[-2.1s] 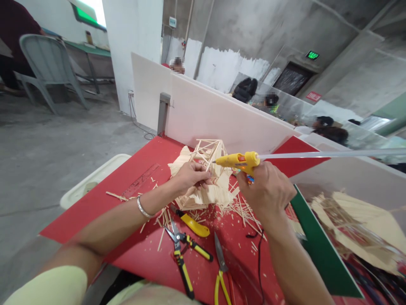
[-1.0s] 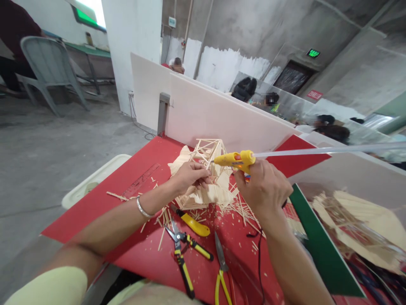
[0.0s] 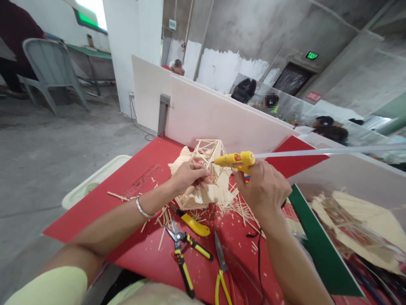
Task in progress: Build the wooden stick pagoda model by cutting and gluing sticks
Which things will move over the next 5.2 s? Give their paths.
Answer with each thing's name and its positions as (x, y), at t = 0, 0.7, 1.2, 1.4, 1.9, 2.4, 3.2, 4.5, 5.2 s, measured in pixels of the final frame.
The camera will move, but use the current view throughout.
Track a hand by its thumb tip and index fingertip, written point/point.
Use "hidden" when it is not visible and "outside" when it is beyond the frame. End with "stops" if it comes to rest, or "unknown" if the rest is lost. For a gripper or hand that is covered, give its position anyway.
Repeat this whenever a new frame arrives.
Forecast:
yellow hot glue gun: (239, 161) (272, 205) (249, 237) (243, 235) (239, 232) (236, 232) (242, 238) stops
short wooden stick: (209, 166) (185, 193) (196, 222) (198, 224) (206, 234) (202, 230) (199, 226) (197, 224) (196, 223)
left hand: (211, 172)/(209, 176) (185, 198)/(186, 195) (197, 225)/(195, 224) (200, 228)/(198, 227) (209, 237)/(206, 236) (205, 234)/(203, 233) (196, 228)/(196, 235) (196, 227)/(196, 228) (195, 228)/(188, 237)
right hand: (244, 171)/(250, 167) (266, 220)/(273, 216) (247, 252)/(252, 248) (239, 248)/(245, 245) (236, 242)/(241, 243) (236, 242)/(242, 241) (200, 236)/(192, 223) (199, 229)/(196, 227) (194, 232)/(191, 233)

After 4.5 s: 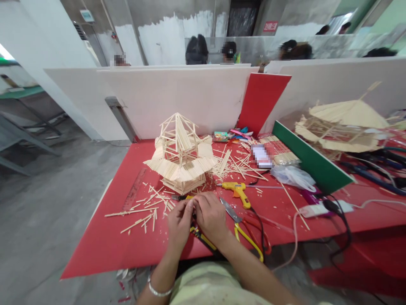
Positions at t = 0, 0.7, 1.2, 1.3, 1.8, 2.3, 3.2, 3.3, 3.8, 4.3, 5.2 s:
short wooden stick: (193, 199) (193, 199) (191, 200) (190, 201) (179, 197) (173, 197) (179, 197) (179, 197) (180, 197) (171, 179) (179, 145)
left hand: (192, 203)/(195, 203) (193, 204)/(192, 214) (188, 202)/(188, 213) (188, 203)/(183, 216) (178, 197)/(179, 204) (175, 198)/(175, 203) (179, 198)/(179, 202) (180, 198)/(179, 202) (179, 200)/(180, 204) (171, 179)/(171, 178) (178, 150)/(179, 140)
right hand: (195, 202)/(193, 202) (194, 207)/(193, 210) (192, 204)/(195, 211) (194, 203)/(196, 212) (199, 201)/(197, 202) (206, 203)/(204, 204) (205, 201)/(203, 203) (205, 202)/(202, 203) (204, 202)/(201, 203) (201, 179)/(200, 173) (184, 154)/(180, 145)

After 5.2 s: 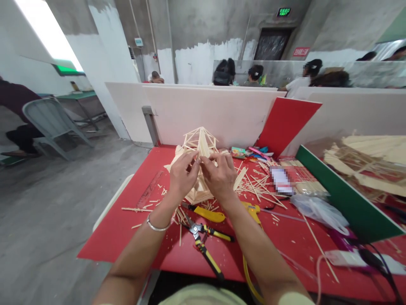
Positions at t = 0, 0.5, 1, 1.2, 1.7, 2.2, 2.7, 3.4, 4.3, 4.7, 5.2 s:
short wooden stick: (200, 157) (178, 207) (169, 207) (172, 208) (178, 210) (184, 211) (200, 216) (205, 215) (205, 216) (199, 219) (197, 220)
left hand: (199, 161)/(201, 151) (178, 205)/(173, 219) (167, 210)/(170, 208) (171, 209)/(174, 209) (177, 212)/(179, 213) (183, 212)/(185, 213) (199, 216)/(200, 221) (204, 215)/(203, 224) (204, 218)/(204, 223) (201, 224)/(202, 224) (198, 224)/(199, 222)
right hand: (204, 165)/(201, 156) (218, 216)/(217, 213) (217, 216)/(215, 214) (215, 207)/(215, 206) (208, 203)/(211, 203) (216, 203)/(216, 206) (202, 221)/(196, 219) (210, 220)/(205, 220) (209, 216)/(205, 218) (202, 219)/(199, 222) (200, 220)/(197, 222)

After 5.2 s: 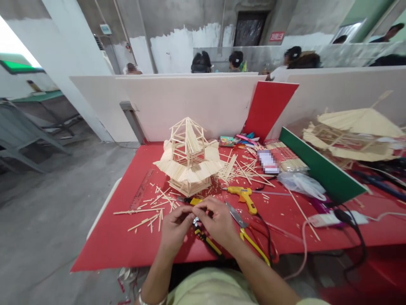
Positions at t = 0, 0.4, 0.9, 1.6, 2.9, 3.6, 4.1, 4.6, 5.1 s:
yellow-handled scissors: (244, 229) (244, 229) (244, 229) (244, 229) (244, 229) (245, 228) (243, 228) (246, 229) (202, 217)
short wooden stick: (193, 210) (194, 211) (192, 210) (186, 206) (178, 202) (203, 204) (199, 203) (186, 203) (186, 201)
left hand: (195, 214)/(195, 212) (196, 215)/(198, 213) (194, 213)/(197, 214) (185, 207)/(187, 206) (177, 205)/(178, 205) (204, 207)/(202, 205) (201, 206)/(200, 204) (186, 205)/(187, 205) (189, 202)/(190, 203)
right hand: (196, 209)/(194, 212) (198, 211)/(194, 212) (197, 210)/(193, 211) (207, 198)/(204, 199) (237, 216)/(233, 208) (245, 232)/(247, 217) (258, 246)/(251, 225) (246, 239)/(249, 215) (200, 222)/(204, 205)

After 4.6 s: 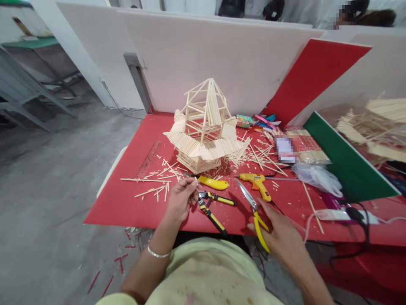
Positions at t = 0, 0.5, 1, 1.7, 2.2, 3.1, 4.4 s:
yellow-handled scissors: (256, 213) (214, 196) (216, 196) (205, 207) (206, 207) (249, 208) (249, 218)
short wooden stick: (195, 180) (197, 178) (199, 182) (187, 192) (188, 191) (199, 189) (204, 124)
left hand: (196, 182)/(196, 182) (201, 180)/(201, 181) (207, 182)/(206, 185) (190, 193)/(188, 196) (193, 192)/(191, 196) (200, 188)/(199, 189) (199, 116)/(200, 124)
right hand: (252, 221)/(258, 200) (210, 201)/(215, 185) (210, 203)/(215, 184) (203, 209)/(202, 195) (200, 215)/(206, 195) (245, 210)/(252, 202) (214, 134)/(213, 126)

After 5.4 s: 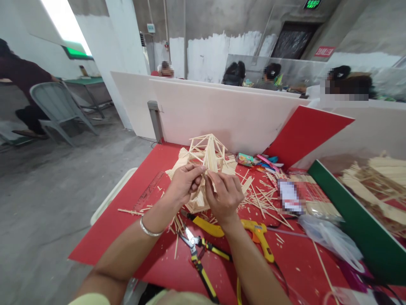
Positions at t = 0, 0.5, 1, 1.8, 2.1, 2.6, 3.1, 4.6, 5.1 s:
yellow hot glue gun: (258, 231) (258, 231) (258, 231) (256, 231) (266, 233) (286, 188) (248, 155) (232, 153) (232, 153)
short wooden stick: (205, 169) (204, 168) (203, 189) (215, 221) (208, 219) (197, 188) (197, 174) (202, 169) (202, 169)
left hand: (207, 167)/(202, 172) (207, 168)/(202, 173) (200, 189)/(196, 194) (214, 227)/(213, 222) (209, 224)/(207, 221) (194, 191)/(193, 186) (197, 180)/(195, 178) (205, 176)/(199, 173) (205, 175)/(200, 173)
right hand: (209, 181)/(209, 172) (209, 181)/(206, 173) (206, 198)/(205, 192) (265, 253)/(268, 244) (270, 253)/(272, 247) (258, 201)/(284, 196) (245, 168)/(258, 150) (239, 163)/(243, 158) (239, 163)/(244, 158)

